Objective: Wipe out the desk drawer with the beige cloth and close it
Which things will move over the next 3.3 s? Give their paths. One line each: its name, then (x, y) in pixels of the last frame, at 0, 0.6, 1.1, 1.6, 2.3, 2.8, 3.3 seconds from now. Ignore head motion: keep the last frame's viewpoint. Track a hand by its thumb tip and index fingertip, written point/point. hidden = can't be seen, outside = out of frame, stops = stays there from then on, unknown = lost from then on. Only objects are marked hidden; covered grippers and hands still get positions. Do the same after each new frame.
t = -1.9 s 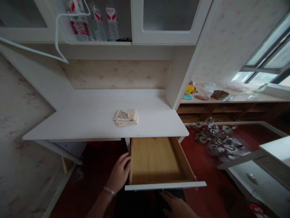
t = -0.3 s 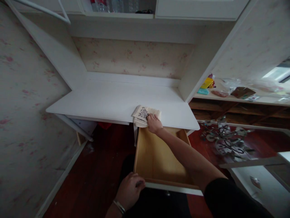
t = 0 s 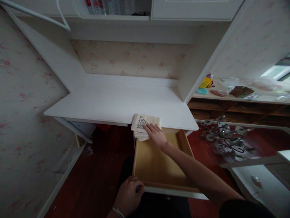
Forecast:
beige printed cloth: (145, 126) (150, 140) (169, 147) (172, 165) (149, 150) (162, 140) (171, 161)
left hand: (141, 184)/(144, 189) (141, 175)/(141, 181) (143, 174)/(142, 181) stops
right hand: (150, 134)/(144, 125) (153, 148)/(147, 141) (179, 159)/(167, 148) (172, 175)/(169, 170) (143, 157)/(142, 149) (161, 146)/(159, 138) (171, 171)/(169, 169)

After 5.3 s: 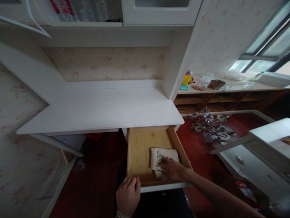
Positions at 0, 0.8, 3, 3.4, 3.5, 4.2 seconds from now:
beige printed cloth: (164, 162) (142, 142) (162, 168) (136, 163) (134, 160) (134, 140)
right hand: (165, 175)/(162, 174) (137, 154)/(136, 141) (169, 172)/(164, 171) (136, 164)/(133, 160) (134, 161)/(132, 157) (136, 144)/(134, 139)

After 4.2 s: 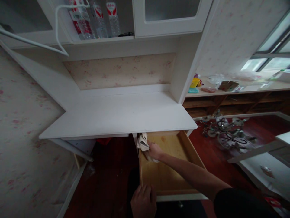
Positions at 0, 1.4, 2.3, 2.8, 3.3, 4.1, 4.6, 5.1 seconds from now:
beige printed cloth: (145, 146) (177, 148) (168, 177) (148, 167) (159, 156) (175, 142) (166, 157) (154, 178)
left hand: (150, 187)/(151, 193) (152, 186)/(152, 193) (152, 188)/(151, 197) (151, 189)/(151, 197) (151, 189)/(151, 196) (152, 187)/(151, 197) (153, 189)/(152, 200) (153, 191)/(152, 201)
right hand: (148, 150)/(145, 145) (180, 153)/(176, 151) (169, 182)/(165, 178) (146, 167)/(145, 168) unknown

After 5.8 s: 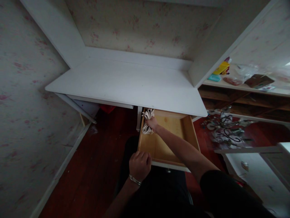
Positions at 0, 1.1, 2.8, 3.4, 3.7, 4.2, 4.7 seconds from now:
beige printed cloth: hidden (177, 135) (148, 121) (164, 122) (171, 123) (193, 129) (197, 159)

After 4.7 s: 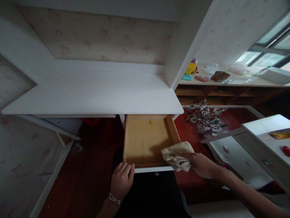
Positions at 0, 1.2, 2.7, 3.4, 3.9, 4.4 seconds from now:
beige printed cloth: (178, 156) (116, 158) (142, 168) (177, 140) (168, 123) (204, 120)
wooden desk drawer with white front: (151, 142) (151, 142) (151, 142) (154, 142) (153, 142) (152, 131)
left hand: (133, 167)/(132, 172) (113, 173)/(115, 169) (115, 172)/(116, 167) (134, 173)/(136, 167) (133, 171)/(135, 165) (133, 147)/(135, 144)
right hand: (189, 163)/(179, 161) (121, 166)/(114, 164) (153, 176)/(145, 173) (182, 143)/(173, 140) (172, 126)/(166, 122) (208, 121)/(207, 116)

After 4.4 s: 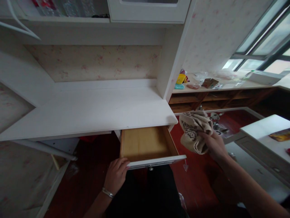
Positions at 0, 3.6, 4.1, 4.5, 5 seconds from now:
beige printed cloth: (196, 131) (154, 133) (133, 133) (145, 133) (157, 134)
wooden desk drawer with white front: (148, 146) (139, 126) stops
right hand: (199, 132)/(199, 127) (155, 130)/(157, 127) (134, 131)/(134, 127) unknown

